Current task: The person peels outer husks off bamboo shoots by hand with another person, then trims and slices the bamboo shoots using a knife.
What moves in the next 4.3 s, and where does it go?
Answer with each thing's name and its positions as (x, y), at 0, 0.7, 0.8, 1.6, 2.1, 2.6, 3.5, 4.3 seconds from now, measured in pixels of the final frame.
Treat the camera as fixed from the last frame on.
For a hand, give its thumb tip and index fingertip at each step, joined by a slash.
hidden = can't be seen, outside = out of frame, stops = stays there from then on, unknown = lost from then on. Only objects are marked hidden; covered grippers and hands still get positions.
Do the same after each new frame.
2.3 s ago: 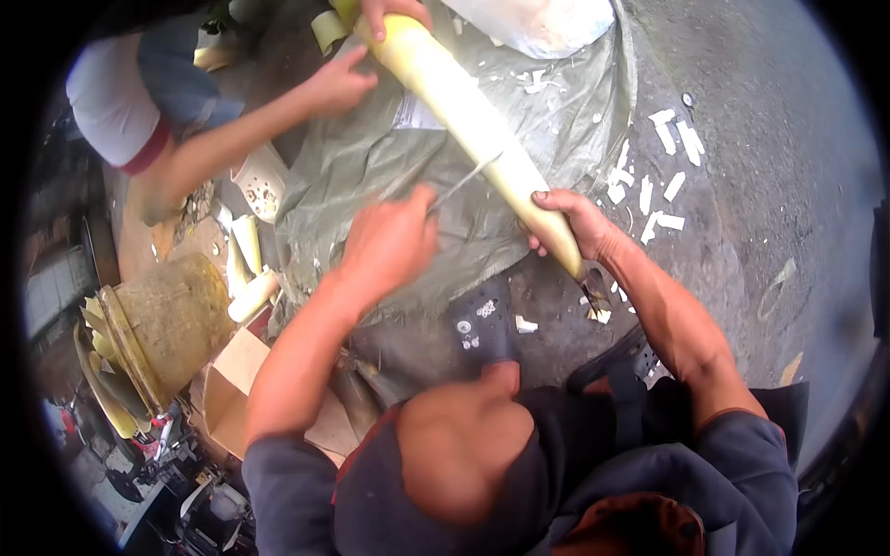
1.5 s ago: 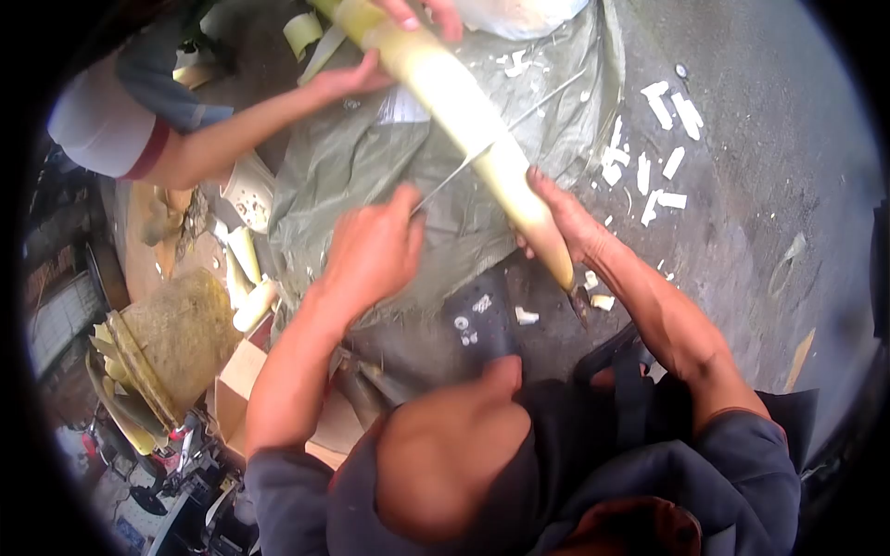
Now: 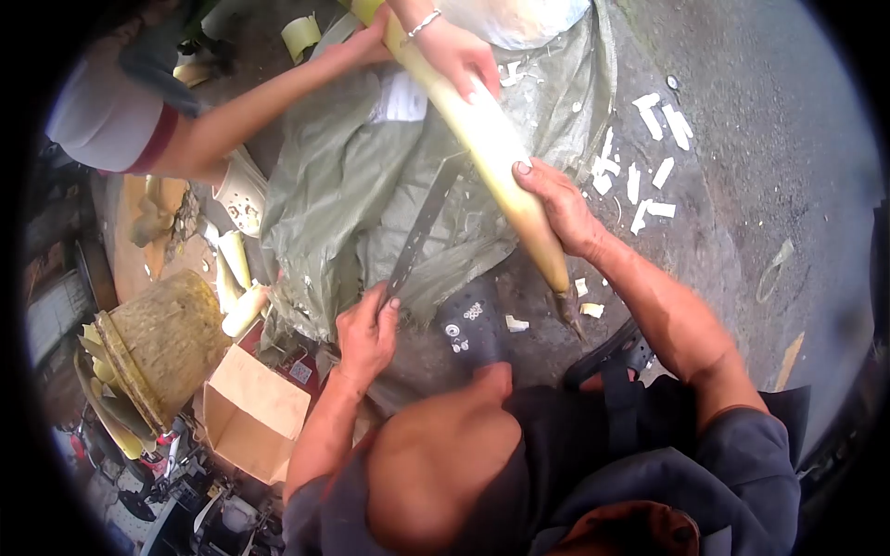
large pale bamboo shoot: (480, 128) (491, 103) (496, 101) (479, 115) (469, 115) (485, 111) (427, 127) (393, 139)
steel cleaver: (424, 222) (449, 181) (451, 179) (517, 126) (527, 120) (434, 234) (401, 254) (379, 289)
left hand: (391, 302)/(386, 287) (390, 256)/(388, 241) (393, 251)/(392, 235) (445, 192)/(444, 178) (449, 197)/(449, 182) (389, 290)/(389, 279) (433, 244)/(424, 229) (442, 186)/(446, 186)
right hand: (516, 164)/(499, 173) (560, 145)/(528, 168) (558, 145)/(526, 168) (521, 194)/(515, 194) (546, 179)/(512, 202) (556, 176)/(515, 203) (517, 160)/(483, 179) (456, 172)/(459, 165)

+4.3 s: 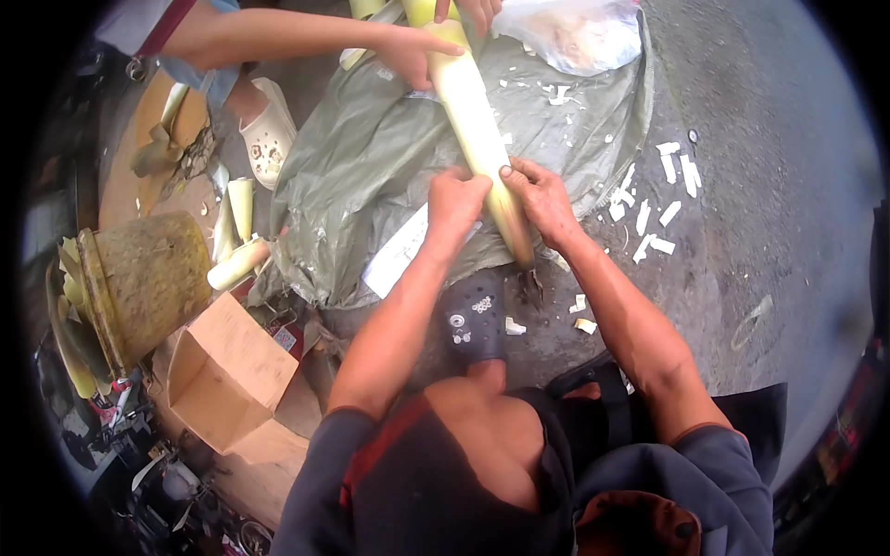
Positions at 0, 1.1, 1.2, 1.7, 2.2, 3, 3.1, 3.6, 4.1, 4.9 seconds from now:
large pale bamboo shoot: (473, 118) (477, 129) (480, 129) (486, 115) (487, 55) hidden hidden hidden hidden hidden
left hand: (484, 178)/(483, 180) (484, 198)/(470, 190) (500, 211)/(482, 203) (514, 236)/(488, 203) (497, 208)/(475, 155) unknown
right hand: (502, 168)/(499, 164) (526, 172)/(516, 176) (527, 170)/(519, 175) (511, 163)/(499, 168) (556, 102)/(519, 109) unknown

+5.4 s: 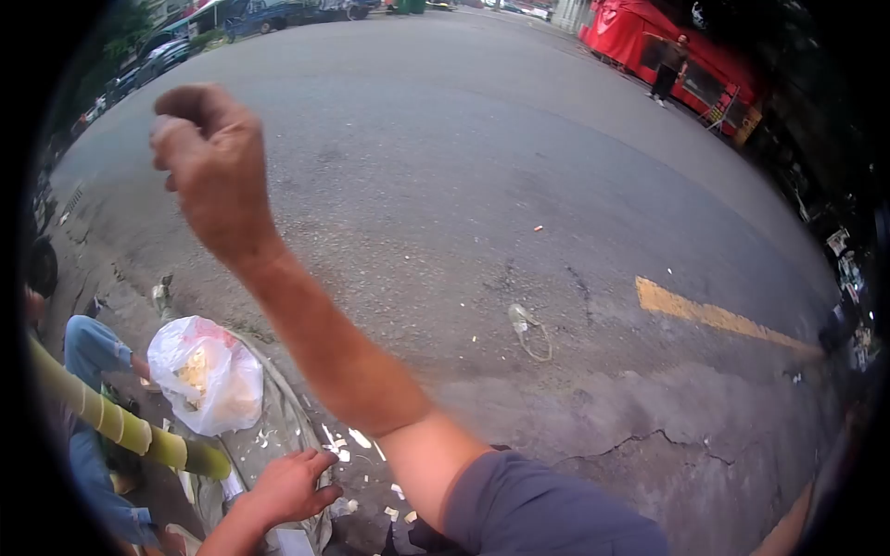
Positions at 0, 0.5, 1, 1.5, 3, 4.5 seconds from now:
large pale bamboo shoot: (104, 414) (104, 414) (104, 414) (98, 409) (94, 425) (86, 441)
right hand: (166, 122)/(162, 107) (229, 84)/(206, 73) (190, 108)/(181, 93) (189, 114)/(189, 103) (110, 472)/(90, 424) (123, 483)/(95, 435)

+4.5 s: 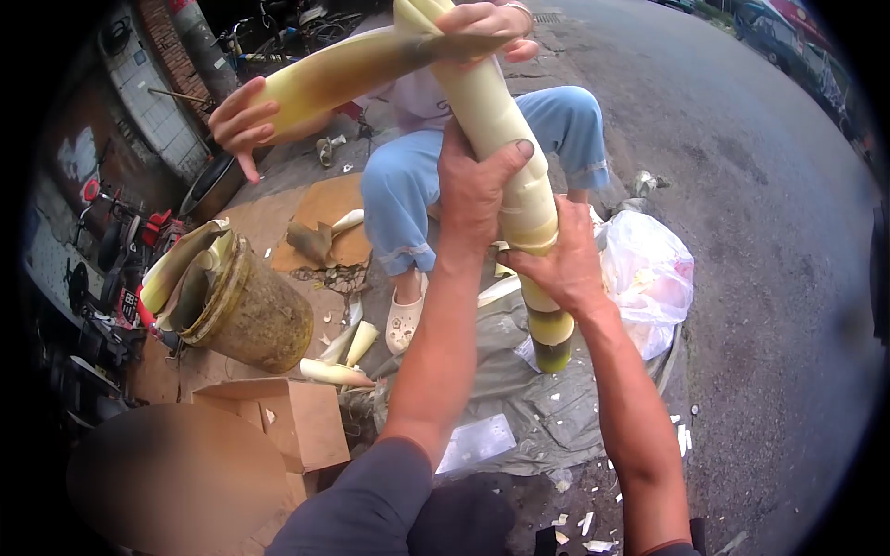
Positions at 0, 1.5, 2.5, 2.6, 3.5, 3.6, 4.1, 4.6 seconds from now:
large pale bamboo shoot: (520, 181) (577, 238) (710, 365) (680, 394) (685, 460) (687, 458) (689, 465) (658, 480)
steel cleaver: (474, 443) (474, 443) (474, 443) (472, 443) (652, 353) (652, 297) (549, 396) (539, 417)
left hand: (529, 145)/(499, 109) (492, 202)/(491, 178) (424, 476)/(432, 452) (429, 478)/(437, 454) (584, 399)/(591, 389) (647, 366)/(663, 345) (503, 419)/(500, 416) (501, 451)/(516, 419)
right hand: (510, 258)/(548, 199) (541, 332)/(581, 258) (699, 412)/(709, 363) (681, 453)/(695, 407) (687, 495)/(703, 462) (686, 495)/(703, 462) (691, 493)/(705, 460) (656, 514)/(672, 478)

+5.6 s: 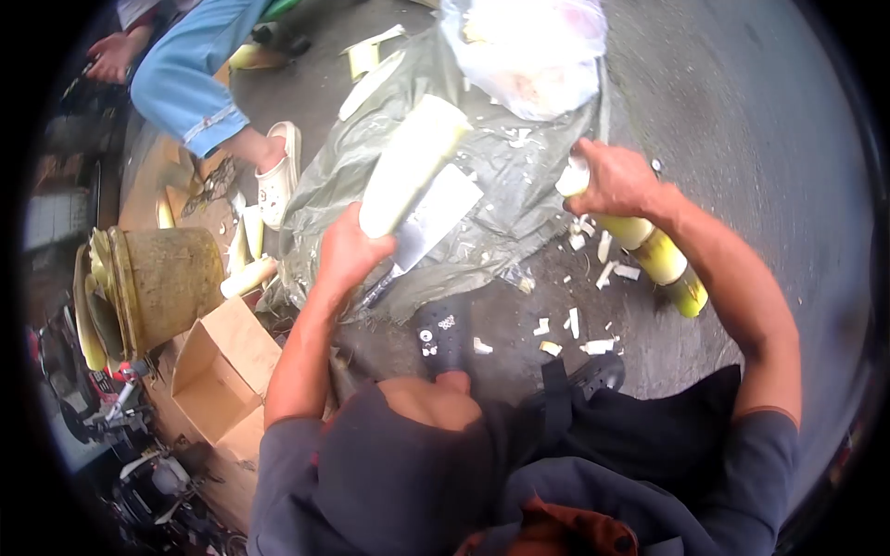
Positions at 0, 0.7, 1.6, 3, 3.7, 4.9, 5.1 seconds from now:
large pale bamboo shoot: (410, 164) (440, 225) (501, 206) (524, 202) (504, 221) (481, 213) (487, 221)
steel cleaver: (431, 222) (431, 222) (403, 253) (386, 172) (408, 256) stops
small pointed bamboo tip: hidden hidden hidden (391, 189) (391, 189) (113, 291) (92, 305)
left hand: (390, 236)/(377, 213) (416, 227)/(422, 207) (371, 313)/(365, 298) (365, 246)/(357, 221) (387, 309)/(382, 288) (63, 312)/(68, 311) (75, 299)/(66, 311)
right hand: (577, 202)/(580, 153) (550, 265)/(523, 194) (513, 252)/(525, 221) (528, 227)/(535, 194) (505, 241)/(510, 224) (482, 231)/(489, 217) (486, 232)/(487, 222)

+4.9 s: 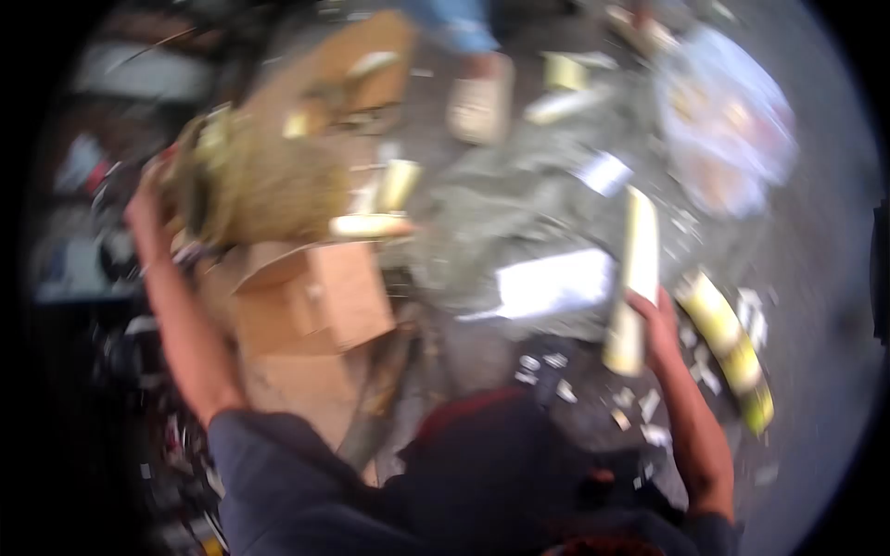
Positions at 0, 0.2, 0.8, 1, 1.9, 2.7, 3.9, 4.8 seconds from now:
large pale bamboo shoot: (636, 278) (635, 287) (632, 255) (640, 251) (630, 264) (606, 255) (660, 301) (710, 303)
steel cleaver: (549, 285) (549, 285) (549, 285) (543, 286) (538, 188) (554, 200) (527, 191) (574, 196)
small pointed bamboo tip: (233, 169) (197, 169) hidden hidden hidden hidden hidden hidden
grey-green woven sack: (542, 215) (542, 215) (542, 215) (542, 215) (542, 215) (542, 215) (542, 215) (608, 201)
left hand: (158, 160)/(164, 161) (179, 154)/(161, 160) (506, 317)/(517, 287) (486, 321)/(494, 289) (504, 230)/(498, 221) (522, 253)/(523, 250) (482, 242)/(480, 217) (537, 230)/(551, 218)
right hand: (631, 296)/(637, 284) (632, 297)/(632, 287) (634, 247)/(631, 252) (645, 243)/(640, 246) (646, 263)/(639, 258) (584, 264)/(588, 221) (666, 280)/(666, 263) (735, 287)/(713, 266)

